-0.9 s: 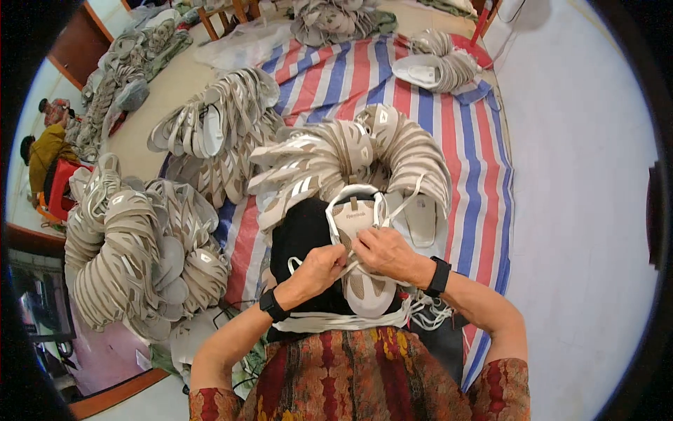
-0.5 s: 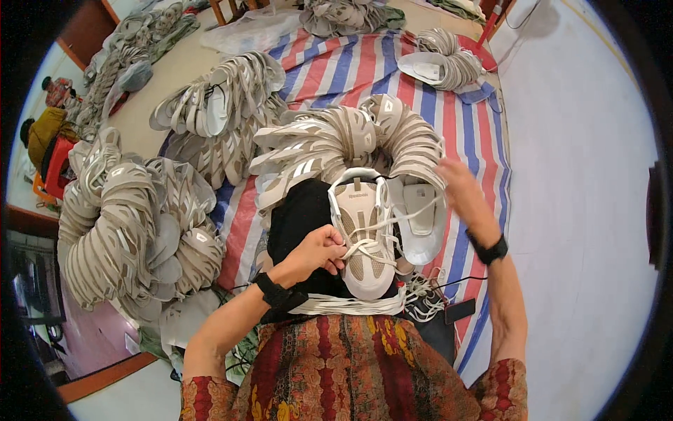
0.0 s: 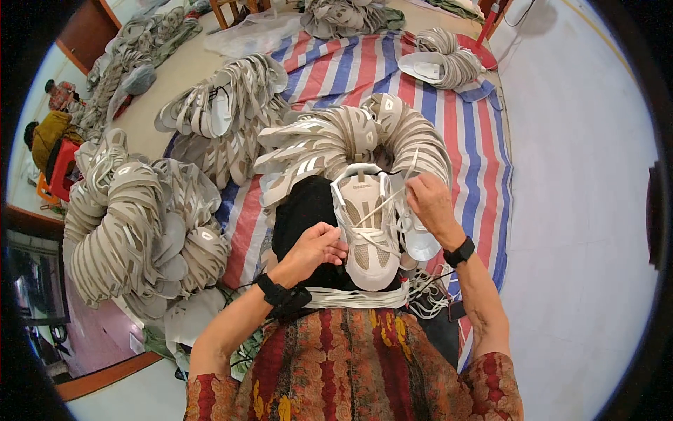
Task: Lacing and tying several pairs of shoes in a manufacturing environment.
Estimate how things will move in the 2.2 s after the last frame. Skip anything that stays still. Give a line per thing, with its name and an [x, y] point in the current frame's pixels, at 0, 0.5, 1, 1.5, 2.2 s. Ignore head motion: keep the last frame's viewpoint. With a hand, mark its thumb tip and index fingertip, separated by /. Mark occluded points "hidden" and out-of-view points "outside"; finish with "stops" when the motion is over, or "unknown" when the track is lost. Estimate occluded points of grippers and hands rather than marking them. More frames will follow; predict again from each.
white shoelace: [372, 227] [379, 222] [381, 240] [366, 228] [367, 225]
left hand: [338, 228]/[339, 235] [367, 209]/[369, 204] [375, 227]/[379, 222] [319, 201]/[319, 199] [345, 221]/[340, 211]
right hand: [403, 202]/[402, 196] [388, 226]/[378, 206] [388, 234]/[379, 210] [386, 233]/[391, 212] [376, 250]/[385, 239]

